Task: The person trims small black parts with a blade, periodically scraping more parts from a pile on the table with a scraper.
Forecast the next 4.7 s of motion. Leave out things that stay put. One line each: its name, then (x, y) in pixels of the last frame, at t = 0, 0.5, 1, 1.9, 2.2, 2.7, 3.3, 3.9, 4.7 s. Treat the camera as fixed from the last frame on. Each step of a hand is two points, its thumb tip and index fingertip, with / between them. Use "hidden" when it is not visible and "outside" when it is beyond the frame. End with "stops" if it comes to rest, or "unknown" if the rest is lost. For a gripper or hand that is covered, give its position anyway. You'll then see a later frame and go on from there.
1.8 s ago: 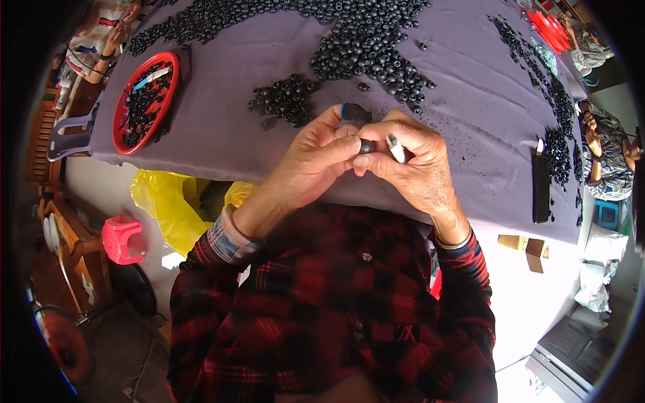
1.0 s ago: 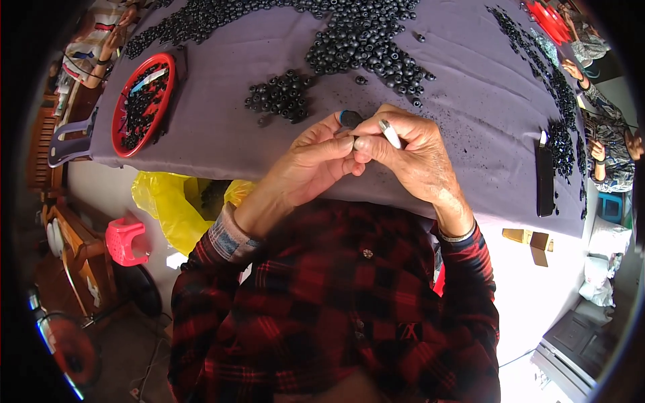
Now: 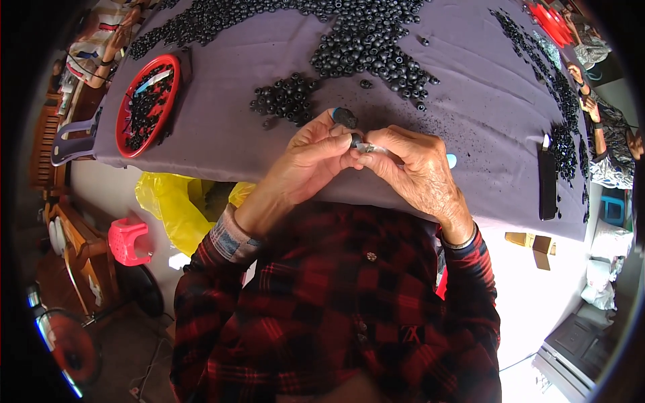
trimming knife with white-wrapped blade and blue handle: (379, 151) (388, 154) (417, 135) (431, 149) (432, 151) (434, 150) stops
small heap of black beads: (284, 99) (284, 99) (284, 99) (289, 89) (276, 94) (231, 118) (216, 127) (219, 121) (210, 130)
black plastic bead: (356, 141) (367, 154) hidden hidden hidden hidden hidden hidden hidden
left hand: (348, 142)/(356, 123) (360, 151)/(362, 134) (324, 130)/(319, 116) (326, 96)/(313, 78) (307, 92)/(299, 80) (255, 114)/(246, 101) (299, 124)/(297, 112) (258, 104)/(253, 91) (232, 115)/(227, 100)
right hand: (366, 153)/(369, 142) (368, 159)/(372, 143) (402, 134)/(416, 136) (418, 150)/(433, 148) stops

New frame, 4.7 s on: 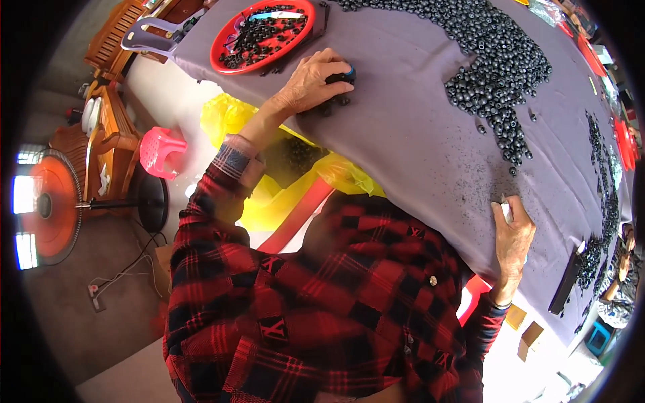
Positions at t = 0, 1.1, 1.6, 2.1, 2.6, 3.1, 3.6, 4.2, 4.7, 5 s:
trimming knife with white-wrapped blade and blue handle: (506, 211) (504, 213) (513, 203) (501, 136) (510, 143) (513, 173) (503, 192) (496, 196) (506, 188) (512, 192)
small heap of black beads: (329, 91) (325, 110) hidden hidden hidden hidden hidden hidden hidden hidden
black plastic bead: hidden hidden hidden hidden hidden hidden (494, 176) (489, 189) (486, 189) (482, 177)
left hand: (348, 89)/(349, 73) (346, 108)/(346, 87) (286, 148)/(287, 135) (405, 123)/(414, 98) (444, 121)/(460, 105) (447, 114)/(456, 98) (480, 163)/(487, 153) (474, 180)/(485, 167) (469, 178)/(477, 164) (469, 170)/(479, 160)
right hand: (498, 205)/(506, 204) (496, 205)/(504, 206) (505, 199)/(514, 198) (493, 144)/(503, 135) (496, 149)/(497, 132) (496, 170)/(504, 158) (470, 180)/(485, 163) (462, 192)/(478, 185) (481, 182)/(477, 185) (483, 179)/(491, 175)

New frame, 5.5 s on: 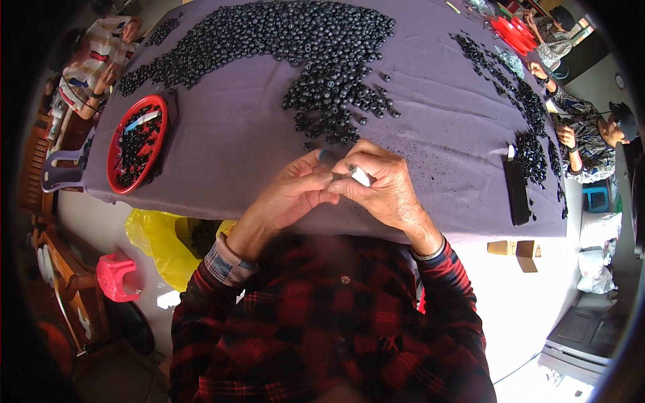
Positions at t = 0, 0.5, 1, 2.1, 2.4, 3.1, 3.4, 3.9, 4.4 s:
trimming knife with white-wrapped blade and blue handle: (361, 176) (373, 165) (346, 172) (352, 181) (347, 145) (344, 177) (354, 174) (348, 189) (356, 189)
black plastic bead: (335, 178) (323, 152) (330, 161) (332, 199) (264, 143) (252, 145) stops
black plastic bead: hidden hidden hidden hidden hidden (317, 169) (328, 169) (324, 185) (328, 185)
left hand: (327, 174)/(336, 160) (316, 151)/(319, 136) (317, 156)/(327, 147) (325, 190)/(333, 173) (272, 152)/(265, 146) (305, 168)/(306, 147) (325, 165)/(332, 145) (320, 183)/(324, 162) (323, 181)/(331, 156)
right hand: (331, 186)/(338, 173) (347, 168)/(357, 159) (333, 180)/(338, 163) (329, 188)/(338, 184) (338, 156)/(348, 147) (323, 173)/(326, 160) (328, 177)/(331, 160) (322, 197)/(322, 174) (325, 195)/(324, 175)

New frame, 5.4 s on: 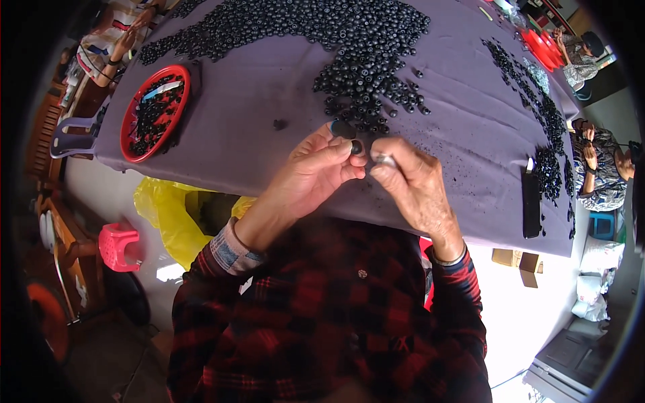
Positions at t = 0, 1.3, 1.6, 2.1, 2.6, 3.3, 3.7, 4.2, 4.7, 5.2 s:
trimming knife with white-wrapped blade and blue handle: (385, 162) (373, 149) (342, 129) (375, 161) (382, 166) (373, 161) (380, 178) (366, 124) (376, 160) (385, 162)
black plastic bead: (356, 147) (339, 179) (318, 161) (284, 132) stops
black plastic bead: hidden hidden hidden (353, 157) (352, 164) (347, 153) (357, 176) (285, 131) (290, 137) (290, 137)
left hand: (346, 144)/(353, 131) (332, 173)/(338, 152) (297, 132)/(290, 122) (348, 155)/(350, 143) (345, 159)/(353, 148) (339, 145)/(343, 144) (350, 171)/(356, 159) (294, 136)/(283, 124) (349, 158)/(347, 144) (347, 164)/(356, 148)
right hand: (373, 165)/(377, 150) (351, 155)/(360, 157) (337, 134)/(348, 130) (357, 162)/(356, 146) (350, 174)/(358, 161) (358, 169)/(368, 147) (354, 185)/(363, 176) (366, 130)/(367, 120) (361, 161)/(357, 147) (349, 176)/(353, 169)

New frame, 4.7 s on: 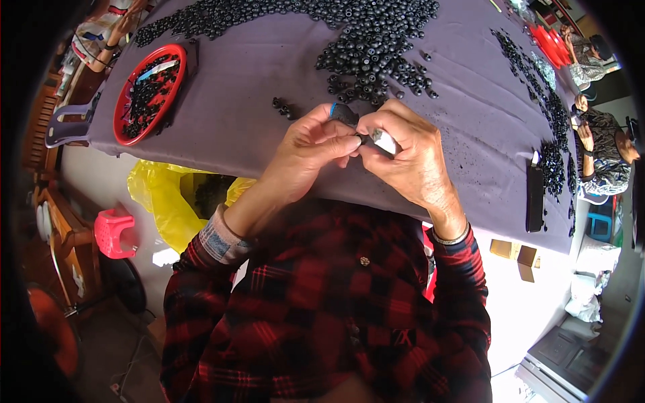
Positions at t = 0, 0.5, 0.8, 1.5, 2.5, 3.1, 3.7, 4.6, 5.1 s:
trimming knife with white-wrapped blade and blue handle: (385, 142) (394, 145) (409, 128) (375, 156) (403, 116) (400, 138) (394, 158) (394, 149) (373, 159)
black plastic bead: (363, 139) (362, 150) (361, 147) (356, 146) hidden (283, 131) stops
black plastic bead: hidden hidden hidden hidden hidden (366, 135) (360, 157) (354, 145) (354, 147)
left hand: (356, 139)/(354, 124) (353, 145)/(363, 128) (352, 142)/(359, 128) (348, 137)/(357, 124) (336, 155)/(335, 131) (346, 134)/(347, 116) (352, 152)/(361, 130) (349, 141)/(354, 123) (349, 141)/(356, 122)
right hand: (368, 143)/(365, 128) (356, 158)/(360, 151) (376, 138)/(372, 138) (359, 164)/(364, 150) (387, 123)/(397, 120) (360, 145)/(369, 127) (354, 168)/(364, 148) (377, 156)/(384, 141) (358, 169)/(365, 150)

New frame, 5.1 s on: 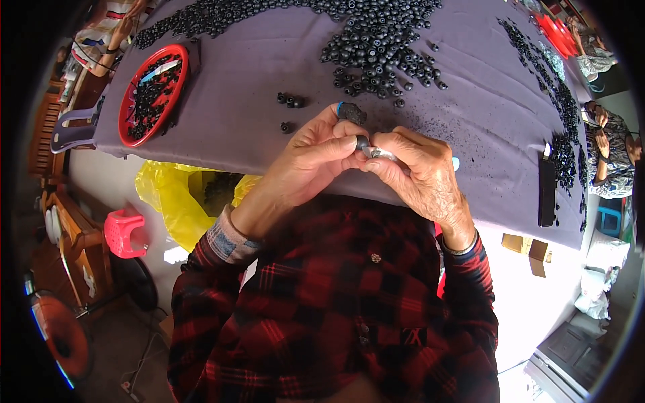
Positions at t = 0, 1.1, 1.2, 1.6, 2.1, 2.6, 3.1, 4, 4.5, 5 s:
trimming knife with white-wrapped blade and blue handle: (382, 154) (397, 168) (399, 153) (413, 103) (399, 134) (401, 143) (417, 127) (425, 112) (384, 141) (352, 90)
black plastic bead: (361, 143) (363, 175) (365, 175) (345, 157) (322, 137) (301, 119) stops
black plastic bead: hidden hidden hidden hidden (378, 127) (374, 141) (367, 138) (377, 161) (357, 169) hidden
left hand: (356, 137)/(362, 116) (360, 168)/(369, 144) (354, 168)/(363, 142) (306, 124)/(299, 106) (366, 126)/(361, 106) (365, 136)/(371, 121) (358, 133)/(368, 115) (370, 161)/(376, 137) (349, 159)/(354, 137) (301, 126)/(289, 112)
right hand: (367, 165)/(373, 145) (362, 167)/(370, 165) (375, 152)/(385, 152) (405, 111)/(411, 97) (383, 133)/(386, 117) (367, 154)/(373, 136) (381, 132)/(381, 123) (415, 116)/(411, 118) (359, 147)/(367, 147) (351, 98)/(354, 87)

